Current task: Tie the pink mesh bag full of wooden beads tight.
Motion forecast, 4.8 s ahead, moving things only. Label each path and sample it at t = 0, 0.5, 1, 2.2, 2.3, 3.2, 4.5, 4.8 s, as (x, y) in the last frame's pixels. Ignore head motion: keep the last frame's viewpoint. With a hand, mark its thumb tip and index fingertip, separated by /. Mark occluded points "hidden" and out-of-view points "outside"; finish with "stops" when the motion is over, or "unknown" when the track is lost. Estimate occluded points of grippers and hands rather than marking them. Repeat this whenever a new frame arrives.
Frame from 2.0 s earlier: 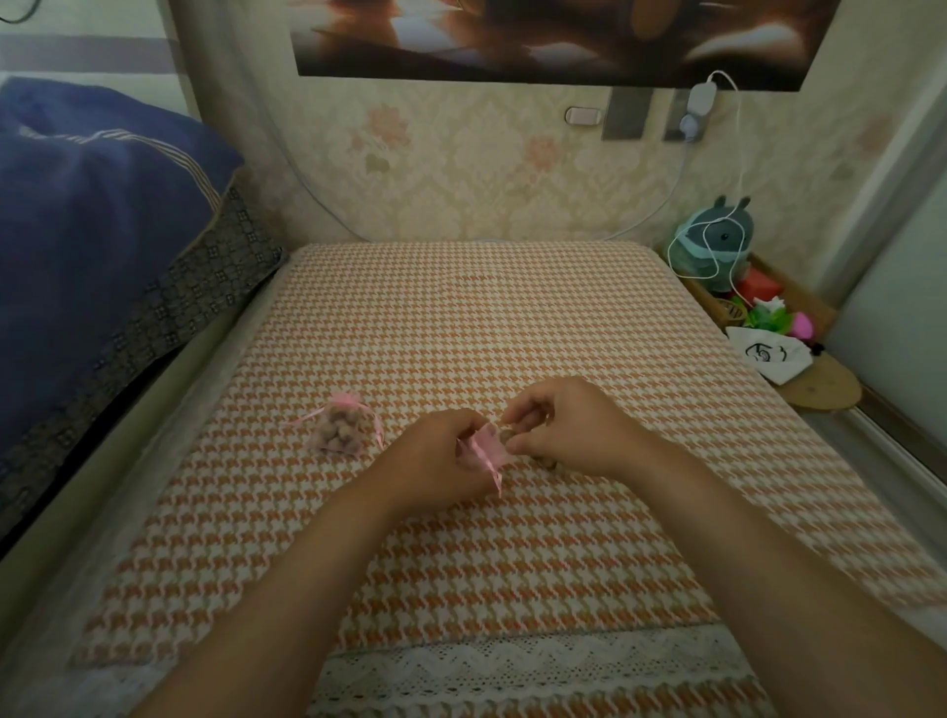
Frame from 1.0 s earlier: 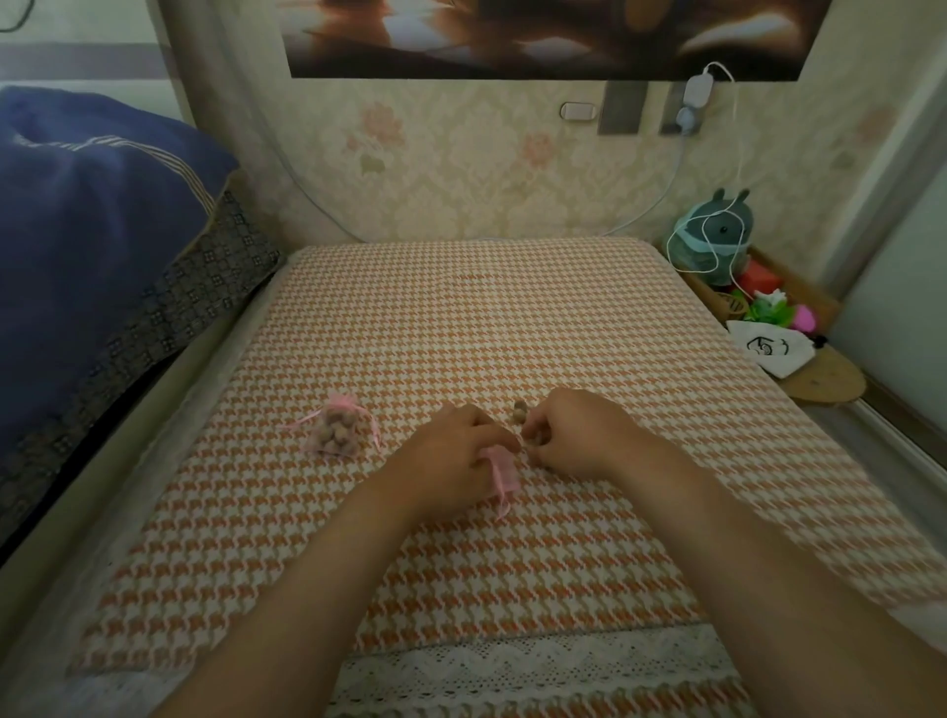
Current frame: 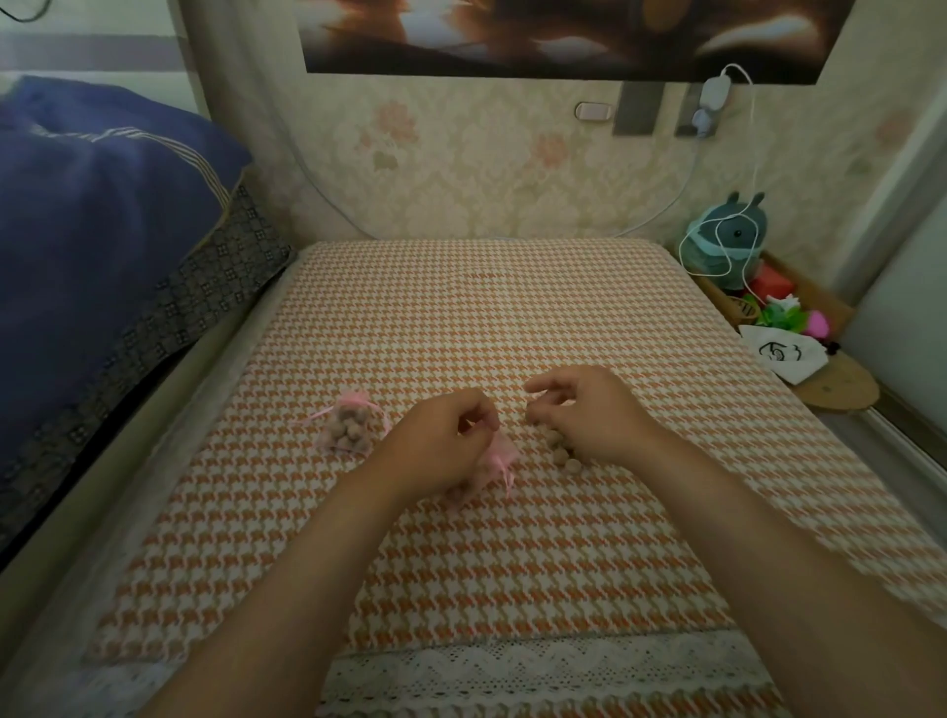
left hand: (488, 421)/(500, 431) (484, 426)/(498, 434) (483, 419)/(494, 426) (484, 418)/(498, 426) (484, 419)/(499, 425) (483, 414)/(493, 424) (536, 398)/(544, 386) (548, 402)/(543, 399)
right hand: (532, 404)/(523, 384) (527, 408)/(517, 407) (497, 416)/(499, 406) (554, 397)/(541, 386) (547, 399)/(537, 383) (488, 422)/(487, 420) (563, 399)/(558, 395) (556, 397)/(540, 395)

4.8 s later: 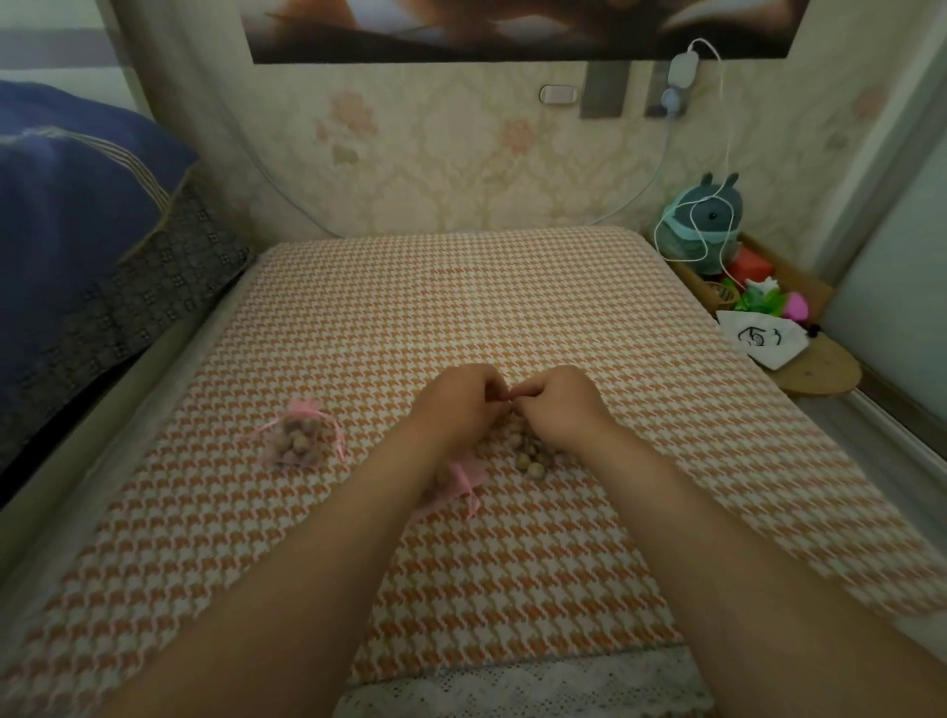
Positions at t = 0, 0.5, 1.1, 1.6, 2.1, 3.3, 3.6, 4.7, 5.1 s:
pink mesh drawstring bag: (453, 486) (453, 486) (443, 465) (453, 489) (453, 489) (437, 466) (433, 466) (444, 508) (444, 508)
left hand: (511, 402)/(506, 399) (475, 399)/(473, 405) (464, 488)/(442, 467) (479, 412)/(480, 417) (510, 420)/(514, 419) (460, 490)/(442, 463) (455, 488)/(440, 463) (502, 439)/(502, 425) (524, 463)/(518, 452)
right hand: (520, 396)/(503, 395) (468, 405)/(473, 395) (453, 453)/(449, 450) (537, 408)/(523, 406) (526, 418)/(515, 423) (452, 453)/(447, 444) (463, 443)/(442, 438) (523, 430)/(507, 431) (522, 454)/(520, 454)

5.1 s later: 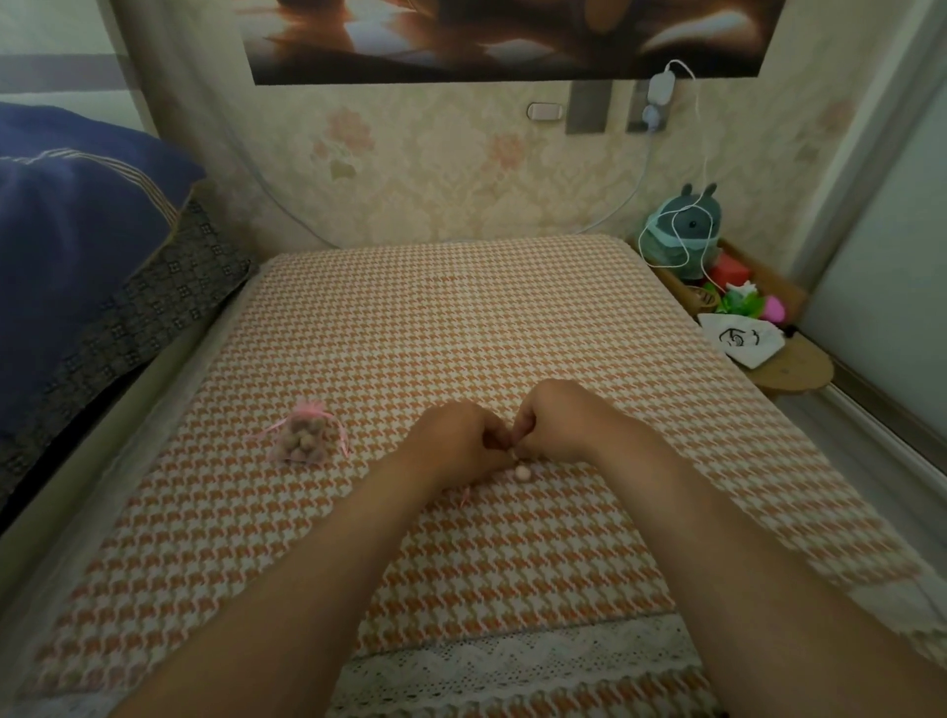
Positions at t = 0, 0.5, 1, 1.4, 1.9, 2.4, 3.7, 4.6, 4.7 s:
pink mesh drawstring bag: (456, 494) (456, 494) (433, 462) (427, 464) (419, 491) hidden (427, 467) (423, 469) (414, 485)
left hand: (516, 456)/(511, 447) (489, 399)/(482, 425) (464, 491)/(442, 440) (452, 492)/(424, 468) (461, 458)/(448, 409) (513, 469)/(512, 449) (440, 486)/(428, 457) (436, 482)/(430, 439) (439, 462)/(433, 424)
right hand: (515, 448)/(513, 448) (486, 413)/(478, 398) (455, 436)/(456, 433) (464, 449)/(434, 454) (483, 433)/(467, 422) (518, 455)/(511, 455) (441, 451)/(432, 443) (463, 450)/(414, 459) (465, 438)/(418, 447)

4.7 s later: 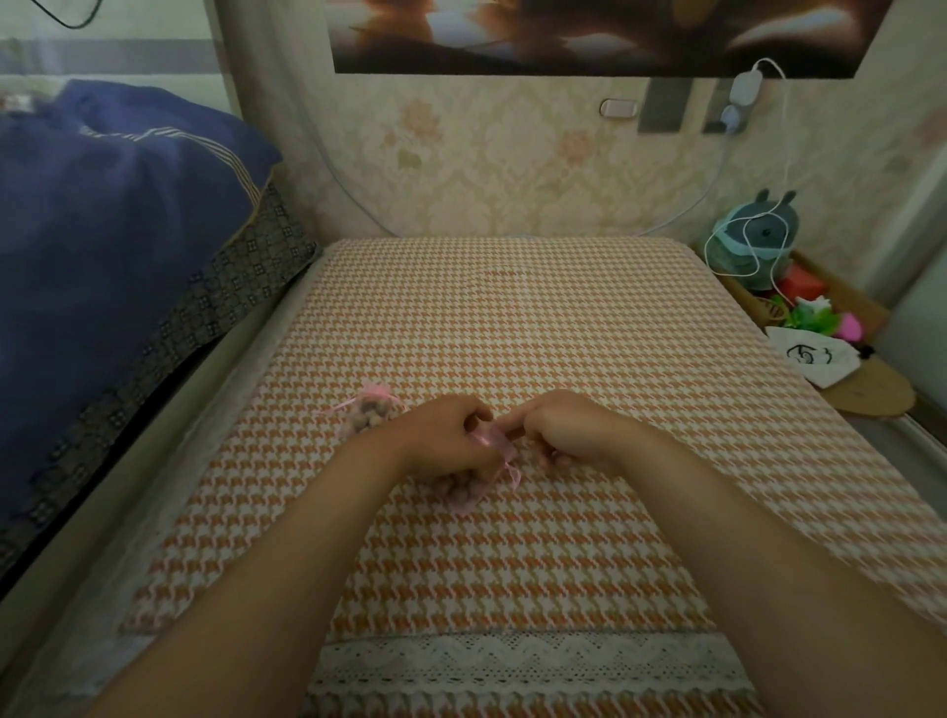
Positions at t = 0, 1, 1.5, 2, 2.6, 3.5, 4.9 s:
pink mesh drawstring bag: (476, 474) (474, 474) (474, 474) (473, 474) (507, 423) (532, 434) (514, 443)
left hand: (506, 454)/(497, 416) (556, 395)/(547, 392) (473, 414)/(475, 403) (479, 426)/(492, 423) (493, 397)/(516, 366) (527, 395)/(543, 391) (505, 397)/(507, 380)
right hand: (532, 432)/(486, 436) (552, 398)/(551, 387) (508, 415)/(507, 409) (493, 445)/(486, 456) (515, 405)/(502, 417) (598, 414)/(582, 405) (513, 408)/(506, 405)

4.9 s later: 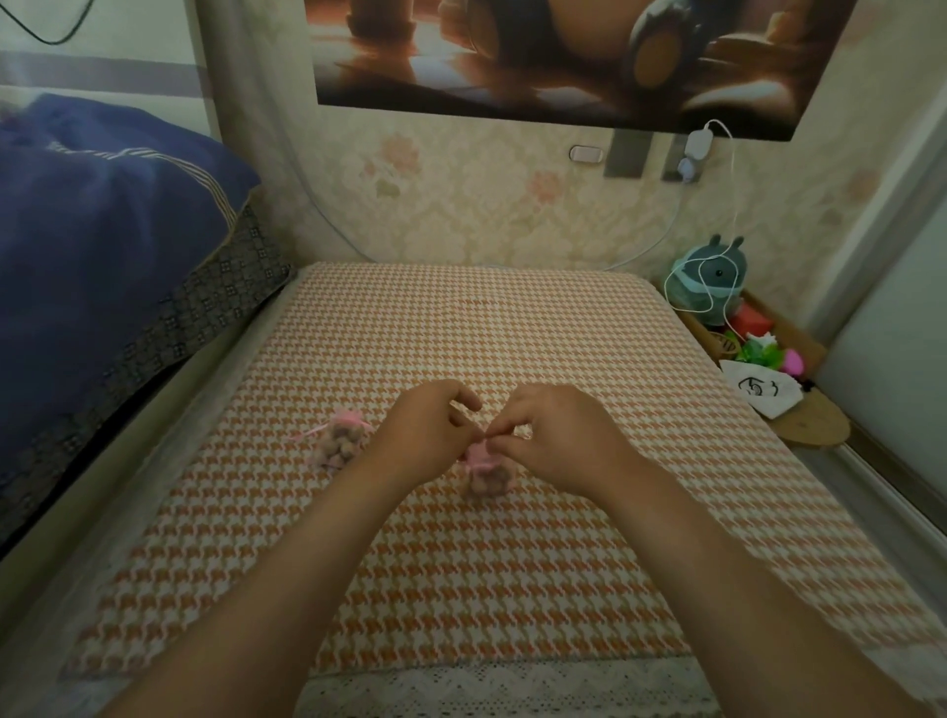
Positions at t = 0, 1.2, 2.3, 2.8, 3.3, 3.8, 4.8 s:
left hand: (477, 425)/(479, 409) (482, 423)/(484, 435) (479, 432)/(502, 423) (490, 437)/(510, 431) (481, 432)/(500, 420) (483, 434)/(499, 421) (493, 457)/(493, 414)
right hand: (484, 437)/(478, 434) (515, 399)/(514, 395) (571, 453)/(555, 448) (490, 439)/(484, 434) (556, 472)/(544, 464) (533, 434)/(532, 422) (496, 457)/(498, 456)

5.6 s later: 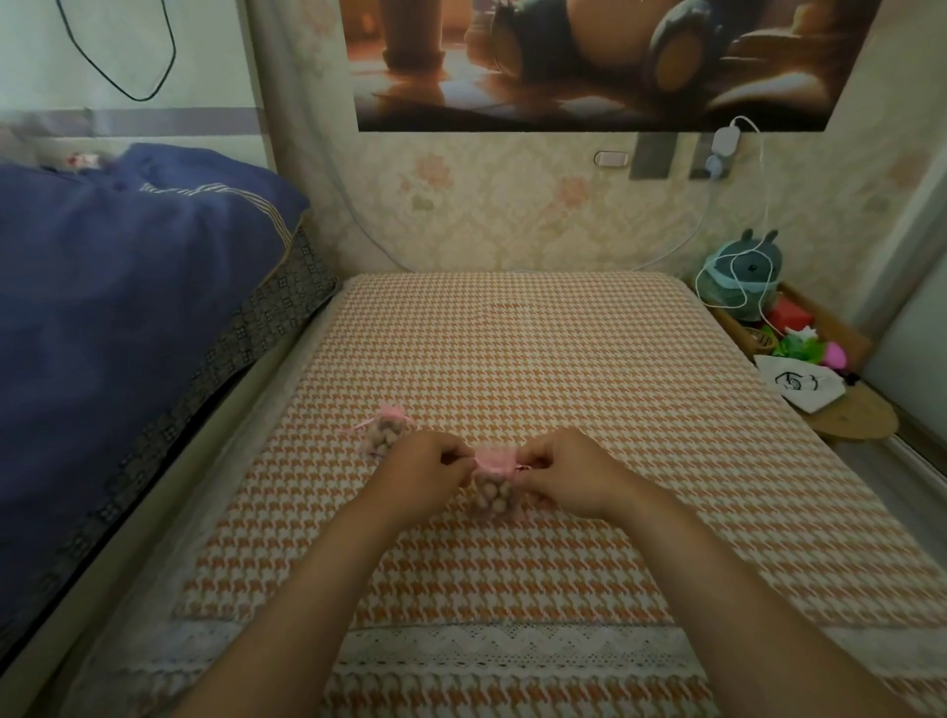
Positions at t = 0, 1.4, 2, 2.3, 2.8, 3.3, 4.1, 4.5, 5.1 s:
pink mesh drawstring bag: (496, 481) (500, 446) (500, 468) (505, 467) (503, 474) (513, 475) (507, 461) (504, 457) (497, 463)
left hand: (472, 457)/(475, 474) (449, 420)/(454, 433) (467, 418)/(482, 432) (490, 420)/(503, 440) (500, 423)/(507, 447) (510, 423)/(520, 444) (491, 428)/(498, 434) (513, 435)/(501, 430) (493, 430)/(482, 423)
right hand: (517, 478)/(510, 483) (557, 424)/(551, 435) (533, 414)/(522, 434) (512, 426)/(502, 433) (513, 418)/(508, 414) (502, 419)/(500, 418) (504, 430)/(508, 443) (523, 421)/(518, 427) (503, 442)/(506, 443)

